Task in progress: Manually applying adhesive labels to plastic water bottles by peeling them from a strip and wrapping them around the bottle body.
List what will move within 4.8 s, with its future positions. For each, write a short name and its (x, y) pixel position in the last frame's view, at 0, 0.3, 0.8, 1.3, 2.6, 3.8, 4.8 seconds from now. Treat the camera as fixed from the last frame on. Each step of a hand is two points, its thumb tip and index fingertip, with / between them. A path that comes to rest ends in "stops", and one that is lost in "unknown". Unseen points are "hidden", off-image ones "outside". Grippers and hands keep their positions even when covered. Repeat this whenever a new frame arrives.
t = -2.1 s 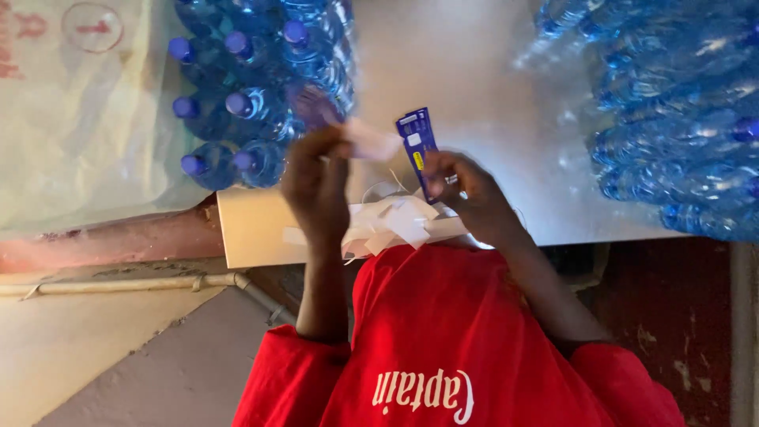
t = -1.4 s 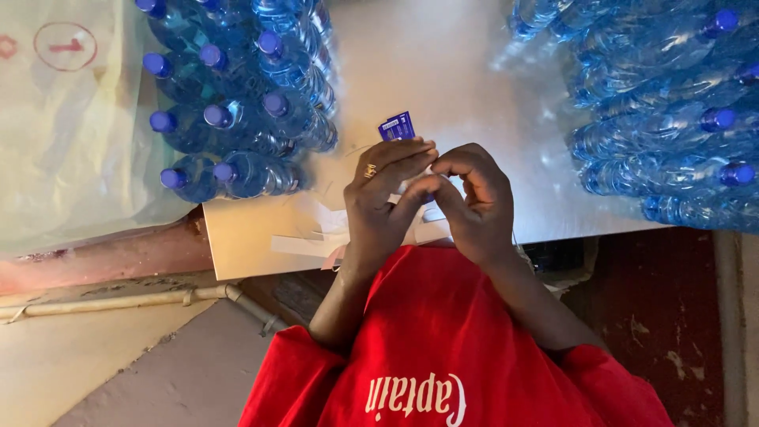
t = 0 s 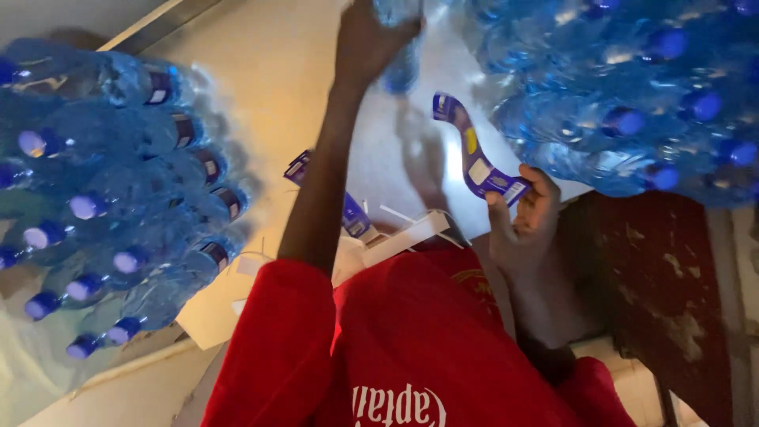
clear blue water bottle: hidden (373, 121) (379, 129) (379, 129) (376, 140) (366, 153) (392, 194)
purple adhesive label: (474, 152) (398, 126) (381, 184) (383, 178) (375, 177) (372, 189) (377, 246)
right hand: (489, 194)/(521, 170) (442, 178)/(459, 152) (416, 187)/(423, 181) (422, 163)/(423, 172) (401, 157)/(399, 166) (393, 170)/(387, 165) (403, 176)/(379, 169)

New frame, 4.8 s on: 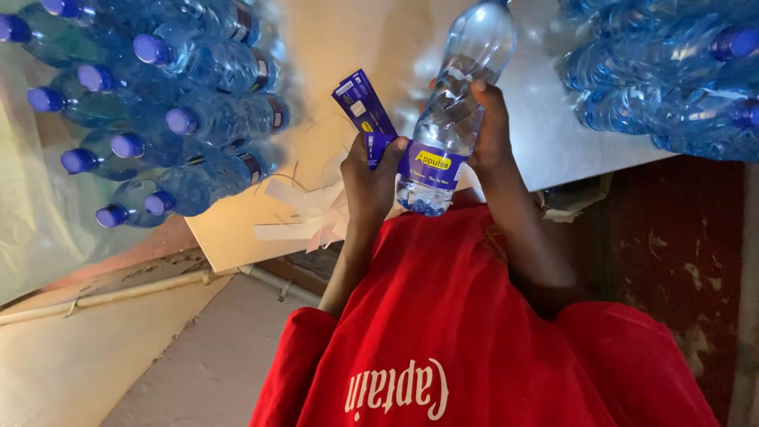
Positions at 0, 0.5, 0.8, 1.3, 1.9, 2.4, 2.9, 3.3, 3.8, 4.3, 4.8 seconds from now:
clear blue water bottle: (455, 109) (519, 124) (514, 109) (515, 116) (400, 129) (269, 167) (263, 165) stops
purple adhesive label: (429, 164) (462, 207) (447, 184) (447, 210) (364, 198) hidden hidden hidden hidden hidden hidden
bunch of white backing strips: (318, 209) (318, 209) (318, 209) (318, 209) (318, 209) (318, 209) (318, 209) (346, 207) (373, 196) (397, 230) (409, 249)
left hand: (403, 139)/(391, 139) (440, 181)/(452, 159) (454, 179)/(429, 150) (454, 219)/(453, 140) (377, 211)/(367, 150) (357, 186)/(336, 169) (346, 207)/(318, 190) (370, 229)/(318, 196) (377, 202)/(367, 189) (403, 236)/(396, 221) (410, 246)/(403, 234)
right hand: (475, 84)/(446, 80) (573, 131)/(500, 58) (615, 83)/(503, 64) (588, 104)/(479, 86) (376, 186)/(367, 119) (266, 201)/(248, 148) (287, 168)/(267, 123) (339, 196)/(329, 156) (383, 208)/(371, 194) (413, 242)/(392, 219) (421, 257)/(402, 234)

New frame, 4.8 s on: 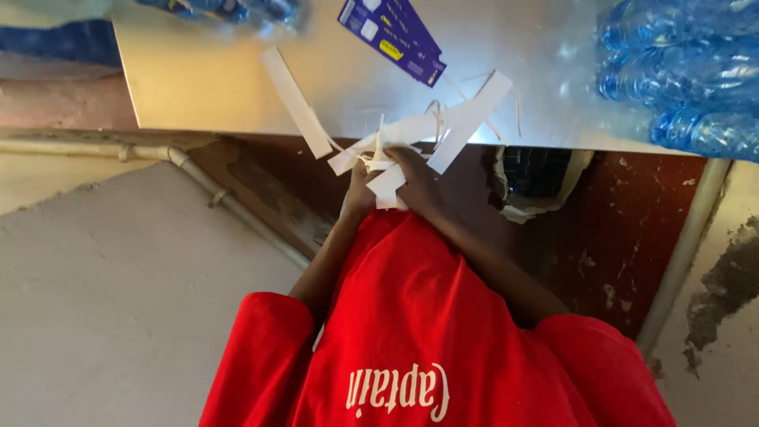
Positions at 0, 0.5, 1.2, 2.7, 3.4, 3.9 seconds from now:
left hand: (386, 169)/(382, 155) (384, 190)/(373, 177) (417, 210)/(415, 193) outside outside outside
right hand: (395, 181)/(384, 147) (446, 195)/(441, 185) (450, 210)/(451, 196) (467, 75)/(466, 63) outside (522, 111)/(529, 103)

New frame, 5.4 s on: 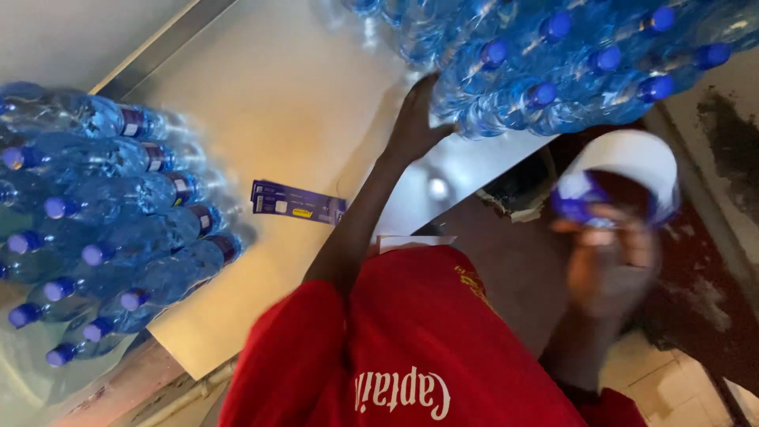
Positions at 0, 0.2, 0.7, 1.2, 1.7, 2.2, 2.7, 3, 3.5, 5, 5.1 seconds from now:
clear blue water bottle: (460, 85) (464, 80) (366, 151) (372, 147) (372, 147) (372, 147) (372, 149) (368, 153) (361, 155) (241, 250) (226, 284)
purple adhesive label: (623, 166) (423, 202) (362, 165) (366, 200) (375, 189) (375, 185) (372, 188) (370, 194) (367, 195) (270, 281) (252, 290)
left hand: (454, 131)/(433, 78) (470, 105)/(447, 58) (378, 176)/(373, 171) (348, 188)/(347, 186) (358, 184)/(354, 184) (359, 180)/(355, 181) (358, 174)/(356, 177) (352, 177)/(352, 181) (350, 198)/(356, 201) (305, 298)/(259, 252) (295, 290)/(240, 266)
right hand: (597, 238)/(616, 218) (494, 226)/(486, 209) (399, 181)/(411, 159) (397, 208)/(405, 190) (407, 190)/(417, 181) (405, 186)/(415, 176) (394, 187)/(404, 181) (389, 186)/(391, 186) (375, 182)/(375, 184) (286, 271)/(264, 227) (269, 307)/(239, 262)

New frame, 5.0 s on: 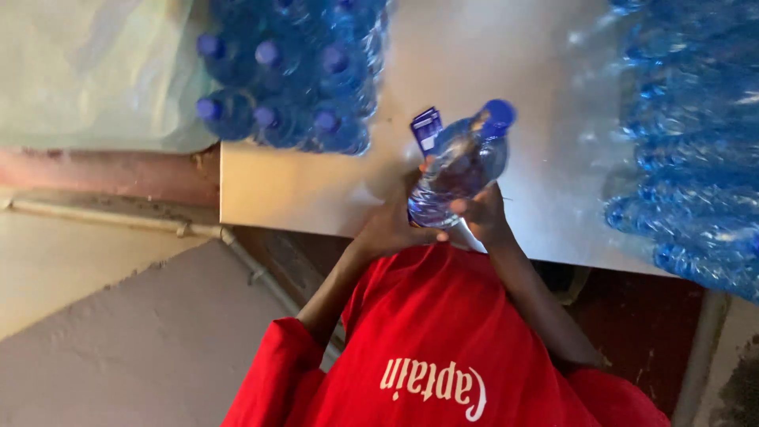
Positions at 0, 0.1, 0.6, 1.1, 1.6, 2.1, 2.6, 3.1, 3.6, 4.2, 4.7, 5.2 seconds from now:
clear blue water bottle: (458, 168) (414, 183) (248, 184) (242, 164) stops
purple adhesive label: (427, 209) (398, 202) (282, 174) (276, 165) stops
purple adhesive label: hidden hidden hidden (442, 161) (465, 164) (517, 168) (492, 216) (528, 205) (451, 94) (555, 225) (569, 233) (635, 263)
white backing strip: hidden hidden hidden hidden hidden (517, 168) (492, 216) (524, 206) (514, 235) hidden hidden hidden
left hand: (452, 248)/(430, 177) (428, 232)/(393, 174) (278, 182)/(244, 186) (277, 183)/(237, 179) (424, 140)/(433, 137) (511, 158)/(510, 148) (506, 186)/(507, 190) (523, 190)/(521, 194) (406, 78)/(403, 77) (568, 218)/(570, 210) (577, 226)/(576, 218) (530, 268)/(528, 237)
right hand: (442, 211)/(452, 162) (405, 228)/(413, 172) (447, 169)/(461, 153) (449, 168)/(457, 167) (479, 174)/(478, 167) (544, 181)/(539, 176) (535, 203)/(530, 204) (504, 232)/(554, 185) (515, 244)/(524, 237) (570, 238)/(576, 221) (576, 238)/(574, 237) outside

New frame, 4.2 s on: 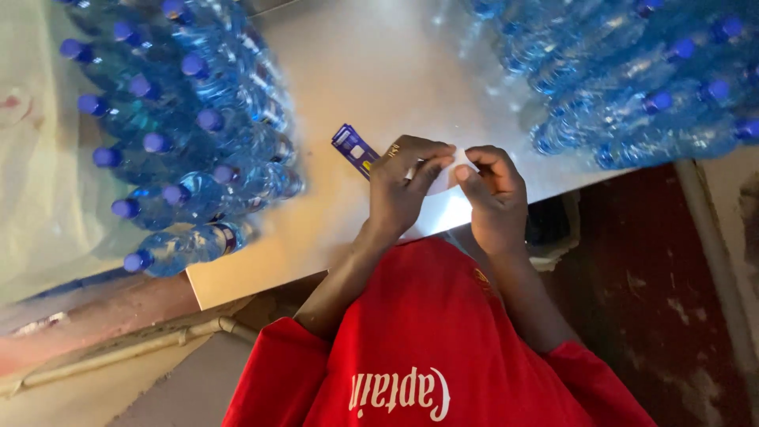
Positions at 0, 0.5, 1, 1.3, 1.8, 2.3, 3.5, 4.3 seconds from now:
clear blue water bottle: hidden hidden (589, 125) (596, 126) (466, 142) (475, 133) (475, 133) (450, 145)
purple adhesive label: (448, 170) (461, 170) (540, 169) (582, 168) (504, 148) (452, 177) (454, 179) (429, 186)
left hand: (450, 158)/(447, 150) (460, 161)/(457, 155) (486, 220)/(476, 195) (586, 157)/(585, 107) (464, 165)/(460, 156) (434, 164)/(432, 163) (440, 166)/(436, 164) (418, 180)/(416, 178)
right hand: (467, 174)/(469, 158) (470, 172)/(473, 172) outside (626, 227)/(639, 203) (545, 178)/(541, 164) (479, 192)/(486, 180) (488, 182)/(488, 190) (469, 167)/(457, 176)

